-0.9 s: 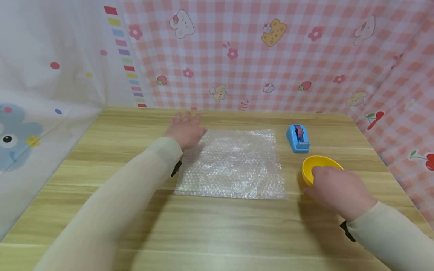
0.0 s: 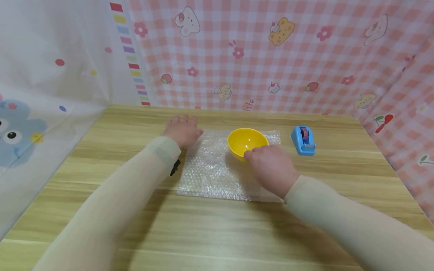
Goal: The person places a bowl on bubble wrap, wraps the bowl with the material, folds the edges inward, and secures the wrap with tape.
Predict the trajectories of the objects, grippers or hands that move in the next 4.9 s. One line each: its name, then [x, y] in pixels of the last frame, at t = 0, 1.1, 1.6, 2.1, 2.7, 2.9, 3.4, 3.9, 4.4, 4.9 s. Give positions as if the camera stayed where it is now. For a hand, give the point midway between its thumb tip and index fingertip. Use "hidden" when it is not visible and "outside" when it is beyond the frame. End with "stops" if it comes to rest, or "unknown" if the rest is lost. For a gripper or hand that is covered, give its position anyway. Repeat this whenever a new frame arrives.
yellow plastic bowl: [248, 143] [231, 149] [231, 149] [231, 149] [231, 150] [231, 150] [233, 149] [234, 149] [237, 150] [239, 150]
clear bubble wrap sheet: [231, 166] [231, 166] [228, 168] [229, 170] [230, 171] [230, 171] [232, 172] [232, 173] [237, 174] [241, 176]
left hand: [199, 123] [194, 136] [197, 126] [208, 132] [226, 140] [229, 144] [230, 148] [232, 144] [236, 146] [243, 147]
right hand: [250, 162] [234, 168] [234, 168] [234, 168] [233, 168] [233, 167] [233, 167] [233, 165] [237, 167] [247, 162]

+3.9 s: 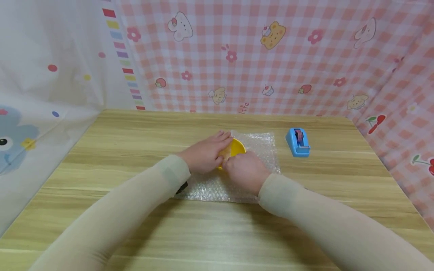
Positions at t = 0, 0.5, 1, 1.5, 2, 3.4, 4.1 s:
clear bubble wrap sheet: [224, 175] [228, 176] [233, 178] stops
left hand: [227, 146] [230, 149] [238, 149] [238, 150] unknown
right hand: [228, 168] [232, 169] [242, 165] [261, 144] [262, 152] [250, 137] [239, 145]

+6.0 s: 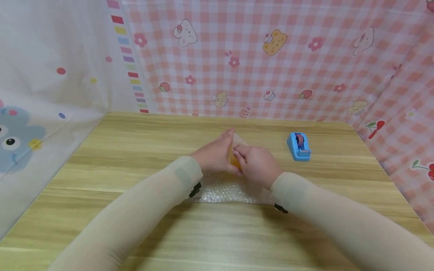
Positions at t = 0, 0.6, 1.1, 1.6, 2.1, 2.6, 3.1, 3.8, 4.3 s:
right hand: [231, 150] [231, 155] [239, 155] [237, 157] [240, 160] [252, 172] [271, 192] [269, 187] [266, 185]

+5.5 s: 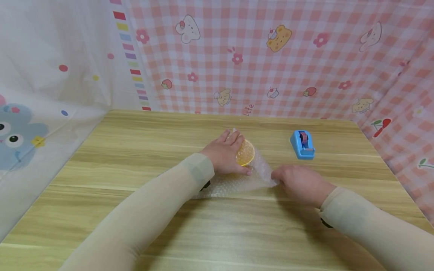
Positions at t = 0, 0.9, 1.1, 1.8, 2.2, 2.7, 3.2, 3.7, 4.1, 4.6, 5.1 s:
yellow plastic bowl: [242, 153] [242, 153] [242, 153] [241, 152] [240, 152] [238, 153] [236, 153] [234, 153] [234, 154] [232, 155] [229, 152]
clear bubble wrap sheet: [240, 177] [239, 177] [238, 176] [235, 176] [231, 174] [230, 175] [227, 175] [225, 176] stops
right hand: [273, 180] [268, 164] [266, 163] [257, 155] [252, 149] [249, 148] [242, 143] [236, 139] [235, 137] [228, 138] [227, 137]

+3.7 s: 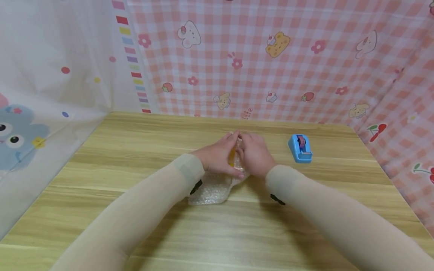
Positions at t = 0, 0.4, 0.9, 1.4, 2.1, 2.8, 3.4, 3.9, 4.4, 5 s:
clear bubble wrap sheet: [224, 178] [223, 178] [222, 179] [222, 176] [225, 174] [222, 171] stops
left hand: [240, 151] [240, 149] [238, 148] [231, 147] [223, 152] [212, 162] [209, 162] [207, 163] [205, 164] [202, 173]
right hand: [235, 142] [234, 140] [228, 140] stops

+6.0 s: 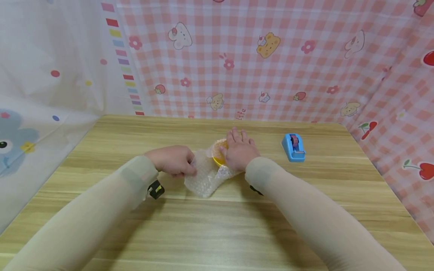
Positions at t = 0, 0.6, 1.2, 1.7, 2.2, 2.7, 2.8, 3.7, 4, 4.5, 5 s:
yellow plastic bowl: [221, 153] hidden hidden [222, 153] [223, 154] [224, 154] [225, 154] [227, 153] [227, 152] [229, 152] [231, 152]
clear bubble wrap sheet: [216, 169] [216, 168] [218, 168] [218, 166] [220, 165] [220, 164] [221, 164] [228, 160] [230, 160] [232, 160] [233, 158]
left hand: [192, 172] [201, 163] [207, 155] [211, 150] [217, 145] [217, 142] [218, 146] [226, 151] [226, 148] [229, 146] [235, 149]

